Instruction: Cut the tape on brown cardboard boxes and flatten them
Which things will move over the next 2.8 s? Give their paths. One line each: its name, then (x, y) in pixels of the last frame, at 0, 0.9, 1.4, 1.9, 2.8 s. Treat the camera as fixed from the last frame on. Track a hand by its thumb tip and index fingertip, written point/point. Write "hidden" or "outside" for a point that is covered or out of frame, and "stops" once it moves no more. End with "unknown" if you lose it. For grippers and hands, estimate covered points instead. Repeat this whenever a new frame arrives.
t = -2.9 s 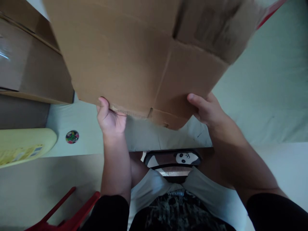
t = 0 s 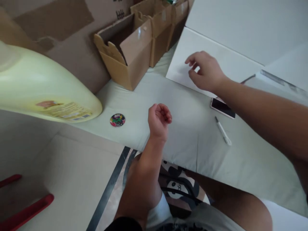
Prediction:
open brown cardboard box: (126, 55) (133, 66) (131, 70) (144, 77) (172, 92)
left hand: (154, 101)/(166, 111) (159, 105)/(166, 113) (189, 111)/(192, 121) (178, 109)/(181, 118) (239, 153)/(228, 158)
right hand: (193, 72)/(183, 64) (163, 43)/(160, 44) (155, 32)/(156, 30) unknown

